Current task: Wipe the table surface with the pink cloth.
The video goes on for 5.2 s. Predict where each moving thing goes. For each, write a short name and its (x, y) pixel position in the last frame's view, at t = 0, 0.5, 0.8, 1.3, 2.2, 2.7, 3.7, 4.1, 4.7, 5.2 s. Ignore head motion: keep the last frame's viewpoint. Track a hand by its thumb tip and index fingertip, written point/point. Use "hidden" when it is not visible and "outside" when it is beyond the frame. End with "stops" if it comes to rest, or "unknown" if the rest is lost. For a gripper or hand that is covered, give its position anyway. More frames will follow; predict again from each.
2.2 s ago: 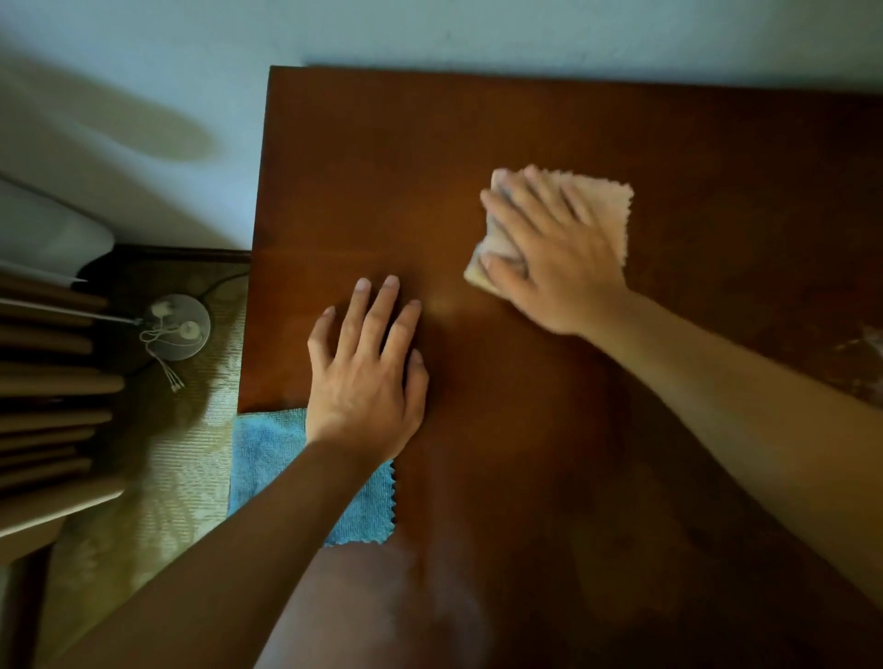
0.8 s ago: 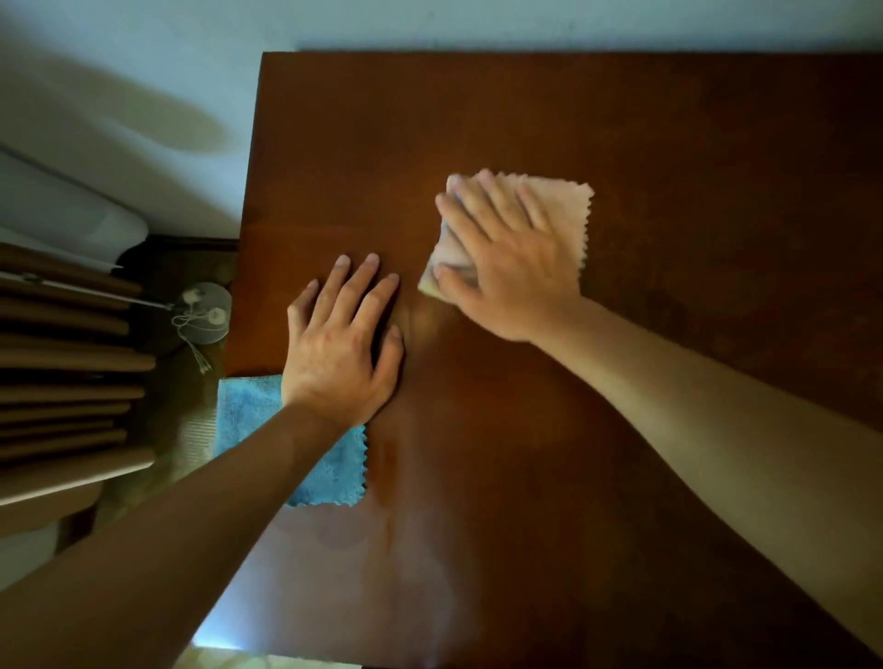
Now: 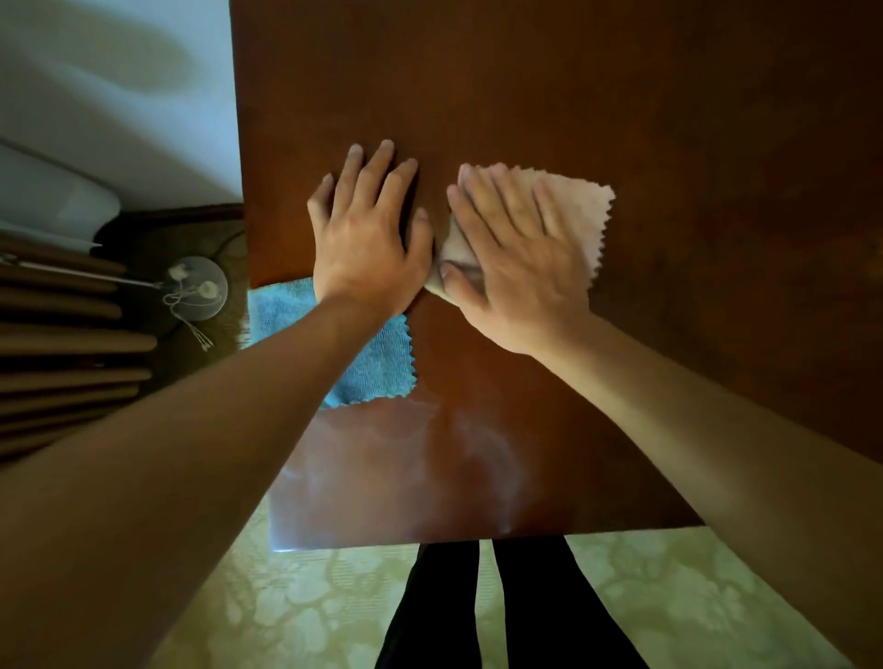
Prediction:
pink cloth: (521, 236) (521, 349) (494, 414) (620, 355) (647, 403) (652, 235) (652, 286) (675, 91) (690, 16) (669, 41)
left hand: (417, 204)/(404, 161) (424, 215)/(405, 162) (424, 215)/(405, 162) (423, 212)/(410, 164) (558, 232)/(552, 173) (557, 232)/(551, 174) (554, 232)/(547, 179) (556, 212)/(548, 170) (574, 101)/(552, 50) (571, 107)/(552, 54)
right hand: (448, 258)/(465, 186) (449, 374)/(455, 300) (428, 435)/(442, 360) (548, 363)/(565, 293) (575, 409)/(589, 338) (578, 254)/(598, 179) (587, 329)/(581, 249) (602, 118)/(611, 43) (621, 40)/outside (602, 79)/(602, 3)

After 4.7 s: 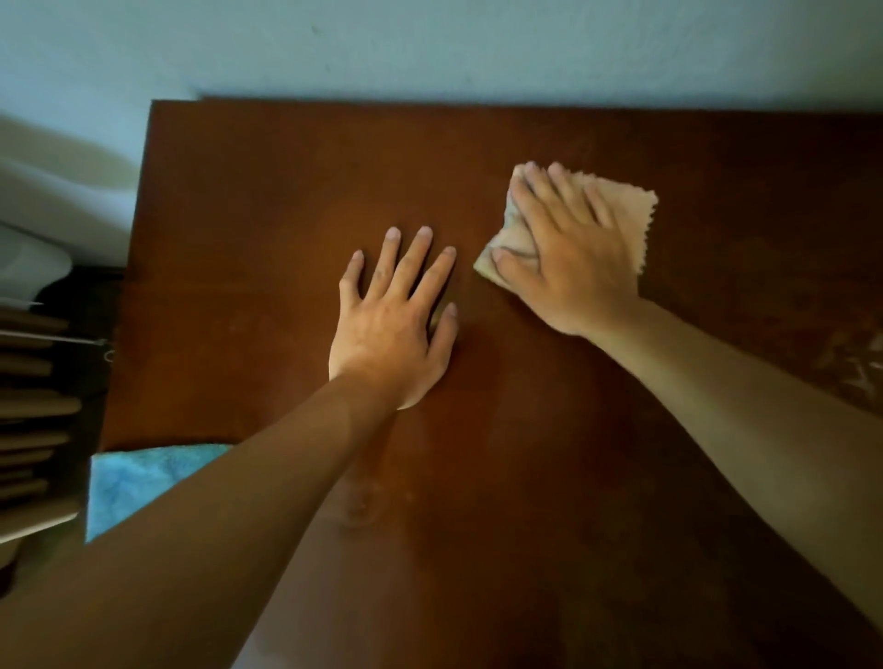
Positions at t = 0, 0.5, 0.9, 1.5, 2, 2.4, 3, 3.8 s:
pink cloth: (568, 234) (547, 254) (535, 274) (552, 246) (605, 169) (590, 301) (586, 401) (612, 426)
left hand: (452, 301)/(443, 245) (451, 302)/(443, 247) (450, 304)/(441, 248) (451, 305)/(443, 249) (450, 303)/(441, 249) (450, 304)/(440, 250) (451, 310)/(443, 250) (498, 428)/(493, 373)
right hand: (503, 248)/(525, 179) (483, 280)/(493, 208) (470, 294)/(475, 229) (489, 264)/(498, 202) (539, 180)/(554, 121) (523, 325)/(524, 256) (521, 435)/(520, 357) (545, 455)/(548, 377)

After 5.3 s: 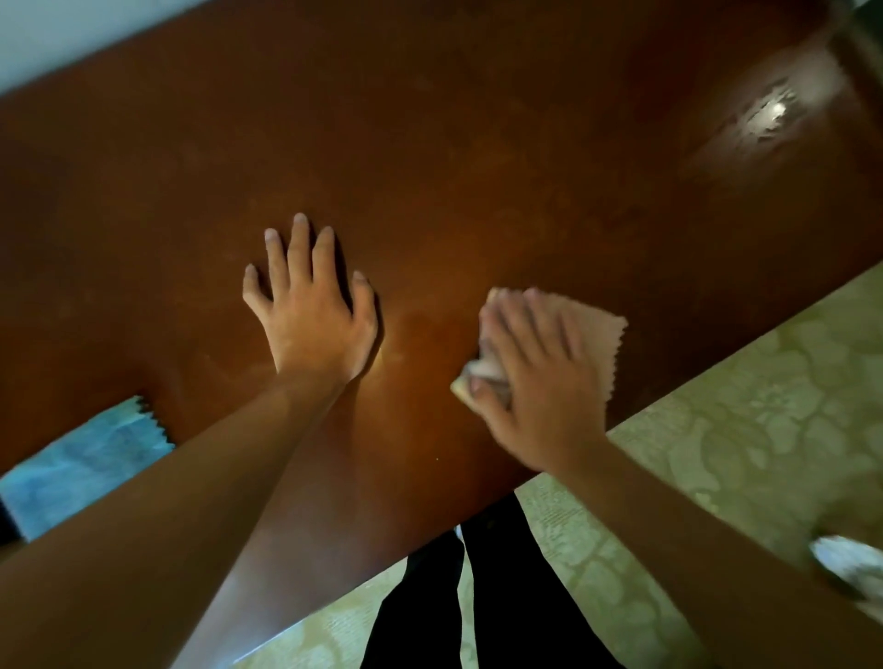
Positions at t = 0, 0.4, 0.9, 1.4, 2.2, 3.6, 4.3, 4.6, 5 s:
pink cloth: (542, 357) (617, 294) (605, 294) (541, 284) (527, 197) (493, 151) (485, 121) (516, 204) (474, 104)
left hand: (354, 271)/(321, 230) (444, 244)/(427, 197) (442, 245)/(424, 199) stops
right hand: (474, 365)/(492, 301) (549, 298)/(579, 237) (538, 298)/(564, 237) (483, 299)/(494, 240) (477, 232)/(470, 169) (447, 186)/(432, 126) (439, 154)/(421, 101) (473, 251)/(452, 193) (427, 140)/(410, 90)

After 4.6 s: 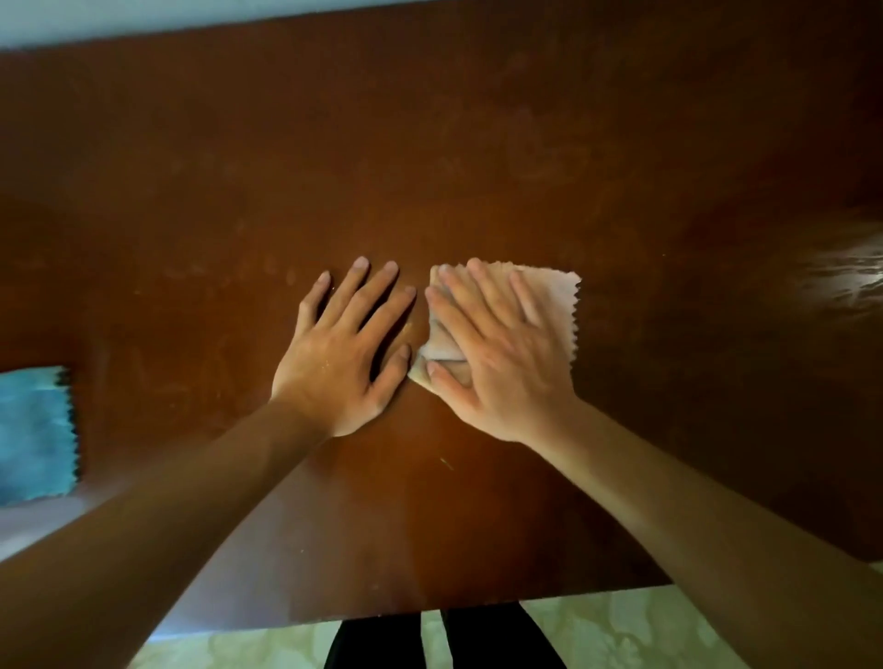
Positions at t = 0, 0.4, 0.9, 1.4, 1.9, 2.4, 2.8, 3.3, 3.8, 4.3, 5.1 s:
pink cloth: (498, 328) (497, 211) (513, 145) (519, 200) (484, 98) (418, 75) (580, 48) (579, 69) (534, 134) (528, 207) (636, 227)
left hand: (404, 342)/(404, 285) (406, 340)/(406, 286) (422, 219)/(418, 185) (433, 214)/(428, 173) (433, 217)/(425, 178) (435, 221)/(427, 182) (433, 217)/(427, 175) (432, 214)/(425, 173) stops
right hand: (432, 358)/(439, 290) (430, 232)/(442, 171) (446, 166)/(457, 111) (451, 225)/(460, 170) (430, 125)/(428, 70) (359, 89)/(362, 42) (520, 34)/outside (529, 67)/(541, 18) (483, 135)/(489, 91) (465, 214)/(477, 164) (578, 226)/(583, 184)

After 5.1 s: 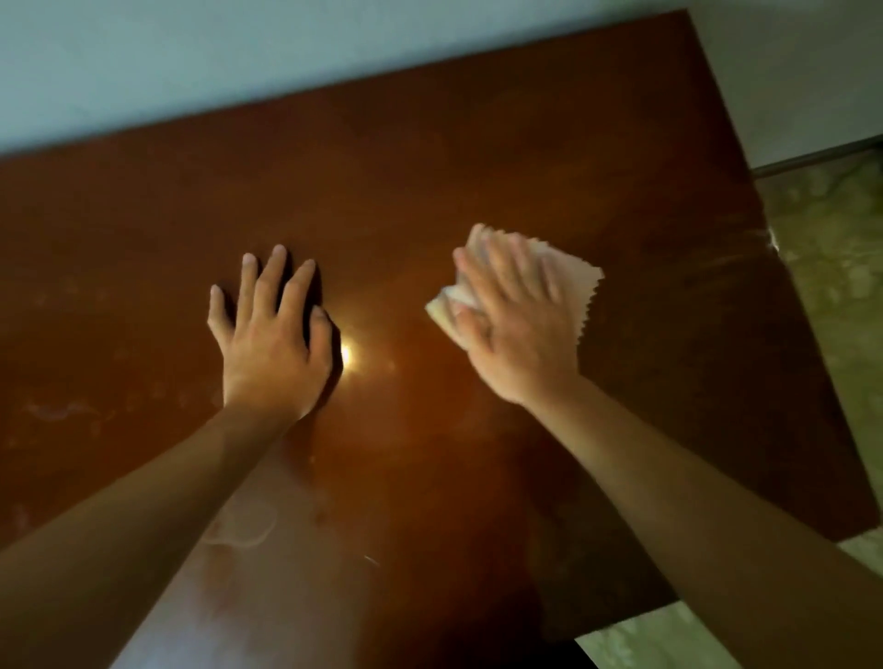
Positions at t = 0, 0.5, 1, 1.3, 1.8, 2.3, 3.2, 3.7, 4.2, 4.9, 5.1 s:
pink cloth: (516, 294) (463, 383) (488, 404) (520, 426) (411, 524) (506, 509) (550, 575) (549, 554) (580, 510) (621, 429) (612, 441)
left hand: (319, 309)/(304, 264) (363, 382)/(357, 331) (365, 380)/(357, 328) (368, 381)/(360, 327) (371, 382)/(361, 326) (373, 383)/(361, 328) (520, 425)/(531, 371) stops
right hand: (461, 302)/(464, 256) (404, 404)/(400, 351) (424, 411)/(457, 352) (459, 426)/(483, 367) (340, 532)/(375, 468) (439, 495)/(480, 437) (490, 558)/(514, 501) (486, 546)/(509, 488) (516, 492)/(558, 439) (563, 434)/(590, 376) (554, 454)/(574, 390)

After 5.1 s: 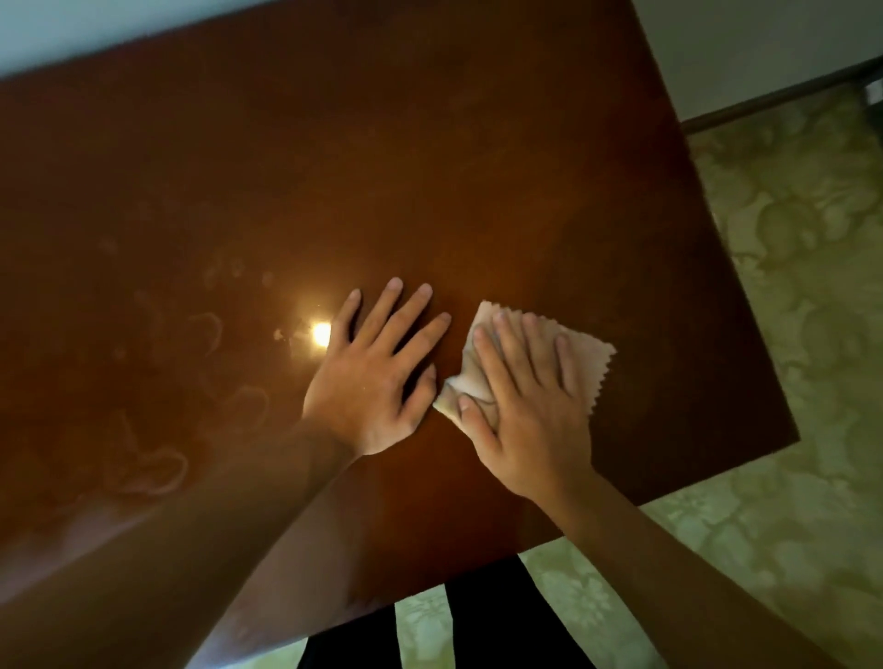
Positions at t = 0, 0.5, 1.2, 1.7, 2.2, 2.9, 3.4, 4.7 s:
pink cloth: (524, 374) (524, 339) (518, 339) (516, 285) (502, 160) (493, 137) (436, 34) outside
left hand: (433, 361)/(442, 312) (435, 364)/(433, 306) (435, 363)/(432, 304) (419, 235)/(413, 198) (418, 178)/(412, 138) (420, 178)/(407, 134) (421, 184)/(416, 124) (420, 174)/(413, 134)
right hand: (469, 390)/(487, 326) (470, 367)/(483, 301) (465, 372)/(467, 304) (466, 309)/(470, 247) (452, 187)/(455, 127) (446, 162)/(446, 113) (391, 64)/(384, 14) outside

